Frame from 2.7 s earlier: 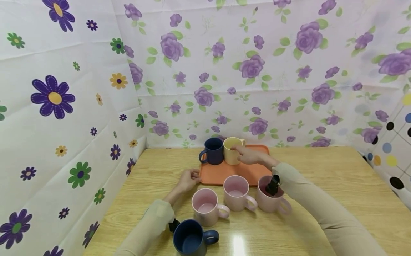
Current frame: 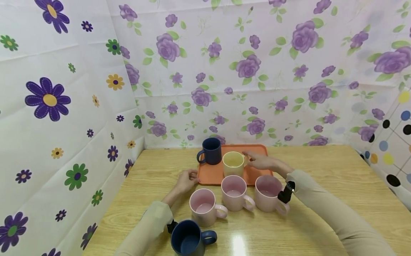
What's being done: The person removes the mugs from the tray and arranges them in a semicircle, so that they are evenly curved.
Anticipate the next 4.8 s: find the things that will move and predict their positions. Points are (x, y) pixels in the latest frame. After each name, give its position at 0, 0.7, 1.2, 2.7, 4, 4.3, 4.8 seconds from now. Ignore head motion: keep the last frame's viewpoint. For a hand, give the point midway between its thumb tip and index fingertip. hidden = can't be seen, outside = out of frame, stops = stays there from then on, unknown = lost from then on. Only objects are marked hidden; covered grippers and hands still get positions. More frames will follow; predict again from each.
pale yellow mug: (234, 165) (242, 166) (246, 166) (281, 162) (310, 195) (314, 205) (314, 220)
right hand: (241, 157) (253, 169) (257, 169) (291, 169) (322, 205) (327, 216) (327, 231)

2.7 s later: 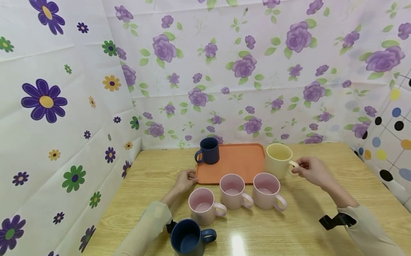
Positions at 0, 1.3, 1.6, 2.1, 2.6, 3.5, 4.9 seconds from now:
pale yellow mug: (278, 160) (306, 192) (310, 202) (311, 216) (306, 215) (304, 207) (301, 198)
right hand: (288, 167) (319, 201) (323, 211) (323, 227) (319, 226) (317, 213) (293, 180)

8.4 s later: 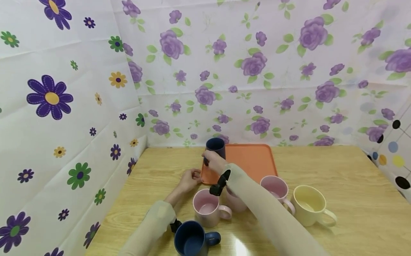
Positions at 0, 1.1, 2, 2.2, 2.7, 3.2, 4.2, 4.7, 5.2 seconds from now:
dark blue mug: (216, 150) (215, 144) (223, 142) (225, 146) (231, 157) (244, 168) (272, 187) (289, 197) (306, 210)
right hand: (200, 157) (216, 146) (234, 144) (237, 148) (245, 160) (261, 175) (292, 198) (311, 210) (331, 226)

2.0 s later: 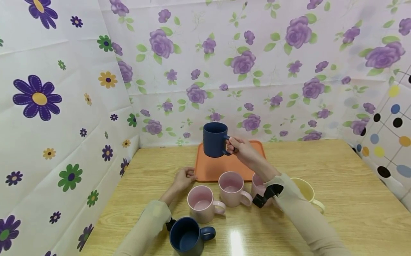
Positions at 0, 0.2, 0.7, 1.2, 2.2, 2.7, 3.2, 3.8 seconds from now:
dark blue mug: (215, 139) (217, 143) (223, 153) (236, 164) (263, 181) (279, 189) (294, 201) (317, 218)
right hand: (226, 141) (229, 145) (236, 156) (252, 170) (282, 190) (299, 201) (318, 215) (341, 231)

